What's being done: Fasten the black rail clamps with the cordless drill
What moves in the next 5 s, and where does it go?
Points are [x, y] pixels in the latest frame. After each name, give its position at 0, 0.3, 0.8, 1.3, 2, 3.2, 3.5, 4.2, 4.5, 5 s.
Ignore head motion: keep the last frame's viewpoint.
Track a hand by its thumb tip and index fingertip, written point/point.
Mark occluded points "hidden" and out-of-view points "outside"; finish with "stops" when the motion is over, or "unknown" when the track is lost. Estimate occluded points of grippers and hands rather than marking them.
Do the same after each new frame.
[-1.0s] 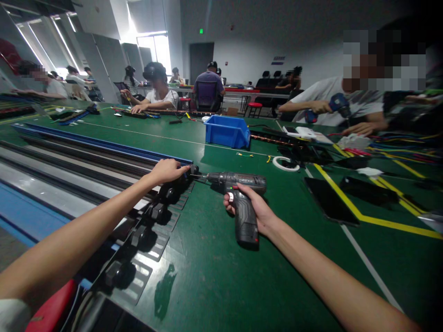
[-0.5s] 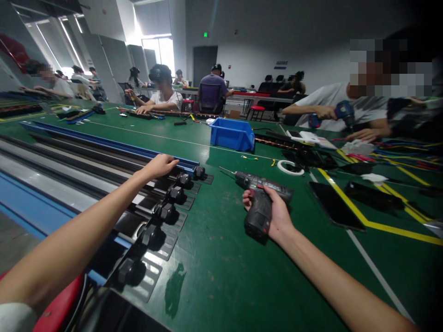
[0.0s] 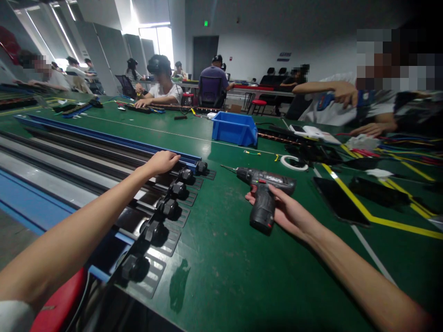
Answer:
black rail end clamp: [137, 270] [137, 270] [137, 270] [137, 270] hidden [131, 270] [196, 193] [211, 201] stops
right hand: [266, 187]/[256, 186] [263, 192]/[256, 195] [263, 193]/[271, 218] [253, 205]/[255, 205] [96, 310]/[89, 265] [93, 313]/[119, 275] [189, 201]/[197, 198] [143, 246]/[140, 224] [145, 245]/[139, 222] [144, 244]/[137, 220]

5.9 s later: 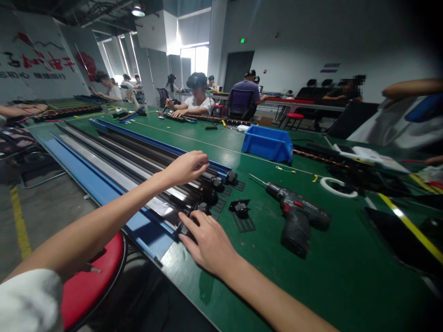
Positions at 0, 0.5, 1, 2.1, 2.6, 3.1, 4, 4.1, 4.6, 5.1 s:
black rail end clamp: [241, 211] [241, 211] [241, 205] [316, 182] [312, 185] [326, 178] [263, 197] stops
left hand: [208, 166]/[207, 168] [195, 165]/[197, 167] [201, 163]/[201, 165] stops
right hand: [184, 236]/[180, 214] [199, 216]/[200, 204] [236, 208]/[246, 200] [309, 177]/[325, 177] [305, 187]/[317, 176] [318, 176]/[330, 170] [260, 194]/[263, 192] [259, 194]/[262, 192] [257, 193]/[262, 187] [257, 193]/[264, 193]

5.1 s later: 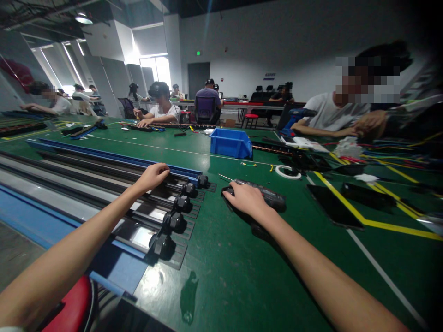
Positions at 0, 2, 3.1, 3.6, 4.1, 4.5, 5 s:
long blue rail: [29, 225] [20, 225] [118, 130] [151, 150] [150, 156] stops
right hand: [225, 192]/[232, 190] [102, 290]/[113, 267] [194, 165]/[196, 165] [199, 165]/[201, 168] [198, 166]/[200, 172] [204, 176]/[208, 178] [199, 180]/[203, 182]

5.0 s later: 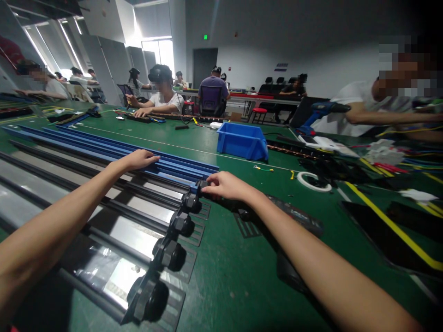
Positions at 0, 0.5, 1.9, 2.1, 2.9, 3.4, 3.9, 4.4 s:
long blue rail: [142, 154] [143, 154] [139, 155] [138, 155] [138, 153] [126, 157] stops
left hand: [160, 159]/[156, 162] [160, 159]/[156, 163] [157, 159]/[152, 163] [154, 158]/[148, 163] [152, 158]/[144, 164] [152, 158]/[148, 161] stops
right hand: [203, 191]/[209, 193] [199, 190]/[205, 192] [208, 178]/[208, 181] [205, 178]/[204, 180] [215, 171]/[209, 168] [126, 270]/[130, 242] [81, 331]/[96, 282] outside/[95, 289]

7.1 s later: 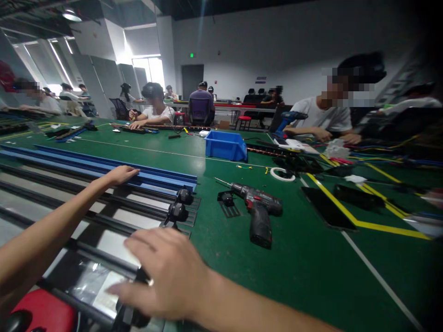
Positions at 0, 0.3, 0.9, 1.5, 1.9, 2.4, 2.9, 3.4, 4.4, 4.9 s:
black rail end clamp: [228, 201] [227, 200] [202, 183] [200, 185] stops
left hand: [140, 171]/[137, 175] [140, 172]/[136, 175] [178, 179]/[173, 183] stops
right hand: [111, 297]/[129, 248] [223, 195]/[227, 192] [203, 188]/[204, 176] [202, 187]/[203, 184] [201, 188]/[199, 185] [200, 187]/[198, 184] [199, 187]/[198, 184] [212, 169]/[210, 168] [251, 174]/[249, 175] [216, 175]/[212, 171]

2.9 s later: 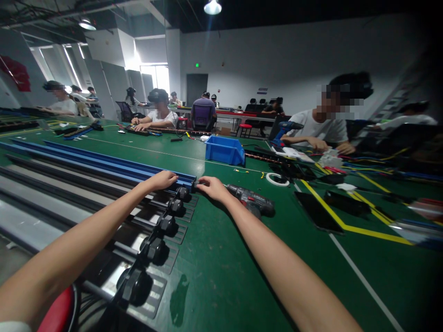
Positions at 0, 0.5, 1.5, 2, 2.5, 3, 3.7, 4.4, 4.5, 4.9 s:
right hand: [198, 186]/[197, 183] [211, 169]/[209, 168] [247, 176]/[246, 177] [215, 176]/[211, 173] [212, 176]/[209, 175] [212, 177]/[209, 175] [213, 174]/[212, 174] [254, 195]/[264, 206] [252, 203]/[263, 218] [248, 209]/[251, 214]

